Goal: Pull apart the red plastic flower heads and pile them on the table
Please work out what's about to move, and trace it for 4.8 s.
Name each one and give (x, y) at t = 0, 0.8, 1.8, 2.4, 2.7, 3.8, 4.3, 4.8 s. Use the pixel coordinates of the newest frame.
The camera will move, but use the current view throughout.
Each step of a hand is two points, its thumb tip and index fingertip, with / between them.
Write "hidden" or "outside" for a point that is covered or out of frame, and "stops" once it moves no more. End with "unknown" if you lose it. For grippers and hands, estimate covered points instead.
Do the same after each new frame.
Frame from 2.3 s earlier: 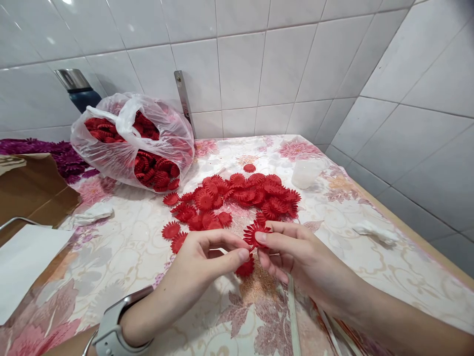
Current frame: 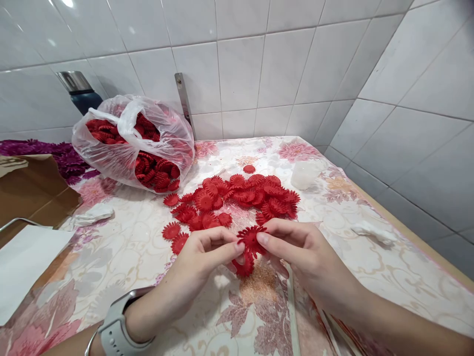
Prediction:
red plastic flower head: (252, 239) (246, 241) (253, 250) (253, 259) (248, 258) (254, 252) (257, 255) (261, 250)
left hand: (248, 246)/(242, 255) (247, 244)/(246, 249) (248, 255)/(251, 253) (241, 258)/(258, 263) (248, 269)/(257, 253) (256, 273)/(264, 275) (254, 265)/(253, 274) (252, 259)/(255, 269)
right hand: (252, 236)/(259, 252) (265, 249)/(246, 241) (254, 256)/(253, 252) (260, 255)/(258, 258) (264, 256)/(261, 263) (276, 263)/(254, 281) (280, 294)/(237, 305) (271, 301)/(251, 304)

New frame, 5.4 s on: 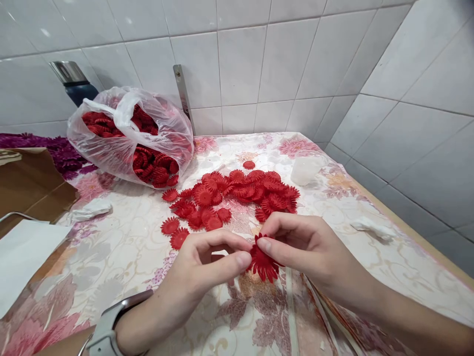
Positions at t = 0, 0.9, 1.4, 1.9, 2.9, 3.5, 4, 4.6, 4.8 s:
red plastic flower head: (264, 259) (265, 256) (246, 255) (252, 250) (235, 159) stops
stack of red plastic flower heads: (246, 262) (246, 262) hidden hidden (246, 250) (248, 240) (248, 234) stops
left hand: (254, 254)/(255, 253) (250, 249)/(248, 265) (241, 239)/(246, 250) (249, 245)/(248, 255) (244, 243)/(239, 230) (249, 242)/(251, 233) (247, 249)/(247, 236) stops
right hand: (254, 239)/(266, 254) (253, 241)/(265, 255) (264, 242)/(254, 250) (256, 248)/(253, 260) (244, 244)/(241, 256) (251, 229)/(265, 233) (250, 240)/(253, 236) (249, 248)/(256, 238) (250, 246)/(255, 238)

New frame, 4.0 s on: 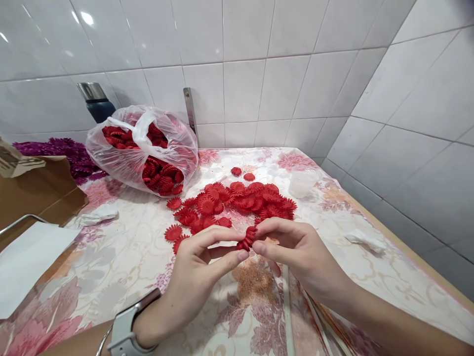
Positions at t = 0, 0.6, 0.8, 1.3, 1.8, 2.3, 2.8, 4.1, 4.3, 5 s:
stack of red plastic flower heads: (248, 239) (249, 240) (248, 239) (248, 243) (247, 248) (246, 241) (249, 253) (242, 244) (246, 239) (253, 243)
left hand: (247, 253)/(247, 241) (249, 255)/(249, 242) (246, 255)/(248, 243) (256, 255)/(248, 228) (256, 251)/(255, 240) (253, 243)/(249, 227) (262, 257)/(260, 241) (244, 241)/(240, 232) (246, 238)/(247, 227) (246, 259)/(257, 239)
right hand: (249, 244)/(253, 241) (249, 252)/(255, 243) (249, 251)/(254, 243) (253, 255)/(258, 260) (257, 251)/(263, 251) (249, 234)/(254, 240) (249, 254)/(255, 260) (249, 245)/(253, 241) (257, 237)/(260, 243) (251, 248)/(254, 243)

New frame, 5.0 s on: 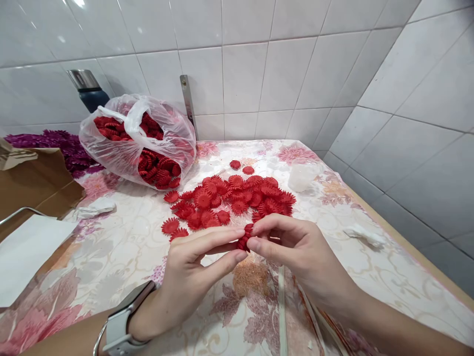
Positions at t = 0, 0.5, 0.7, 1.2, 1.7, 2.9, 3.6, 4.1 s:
stack of red plastic flower heads: (247, 237) (246, 239) (245, 237) (246, 236) (246, 240) (240, 232) (234, 227) (237, 235)
left hand: (240, 253)/(250, 233) (242, 255)/(250, 234) (242, 254)/(247, 235) (243, 254)/(246, 235) (248, 256)/(246, 234) (241, 240)/(238, 239) (234, 230)/(228, 233) (229, 241)/(229, 244)
right hand: (244, 242)/(248, 237) (245, 242)/(250, 241) (245, 242)/(248, 248) (243, 245)/(249, 249) (248, 247)/(251, 255) (244, 234)/(253, 242) (256, 219)/(266, 226) (245, 235)/(254, 249)

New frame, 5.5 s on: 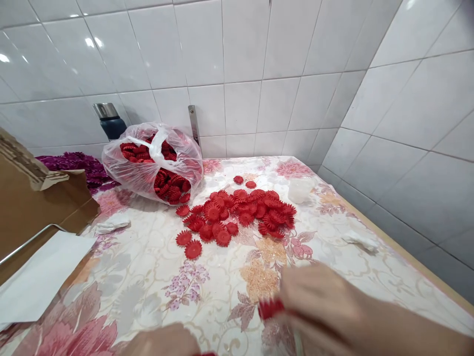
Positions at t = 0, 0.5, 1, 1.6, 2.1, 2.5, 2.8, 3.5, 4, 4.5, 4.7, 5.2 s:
red plastic flower head: (270, 309) (245, 233) (249, 248) (255, 243) (253, 245) (254, 243) (254, 240) (253, 244) (254, 243) (247, 248) (251, 249) (278, 214)
red plastic flower head: hidden hidden hidden hidden hidden hidden hidden hidden hidden hidden (244, 254) (235, 231)
right hand: (277, 302)/(280, 325) (256, 236)/(236, 230) (250, 239)/(254, 239) (258, 232)/(260, 232) (256, 240)/(263, 241) (257, 236)/(267, 242) (255, 239)/(267, 250) (254, 243)/(267, 253) (255, 239)/(267, 252) (251, 249)/(253, 260) (255, 245)/(259, 255) (278, 201)/(279, 205)

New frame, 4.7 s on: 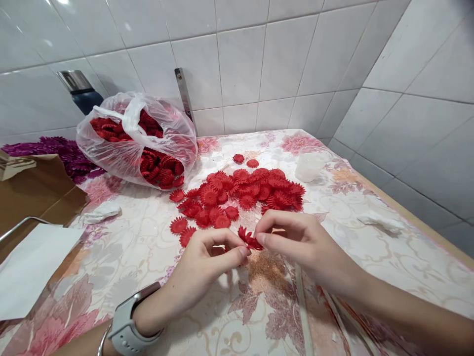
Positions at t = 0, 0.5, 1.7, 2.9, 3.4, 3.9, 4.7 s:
stack of red plastic flower heads: (235, 257) (235, 257) (252, 234) (253, 236) (253, 239) (251, 245) (246, 232)
red plastic flower head: (251, 239) (285, 196) hidden hidden hidden hidden hidden
red plastic flower head: (243, 247) (232, 218) (233, 213) stops
left hand: (254, 249)/(248, 262) (232, 226)/(228, 235) (248, 245)/(252, 228) (247, 247)/(248, 240) (255, 255)/(250, 240) (250, 244)/(254, 228) (235, 237)/(230, 252)
right hand: (257, 236)/(261, 249) (285, 180)/(286, 184) (258, 245)/(255, 254) (257, 237)/(257, 237) (261, 235)/(258, 244) (253, 237)/(263, 248) (258, 225)/(269, 231)

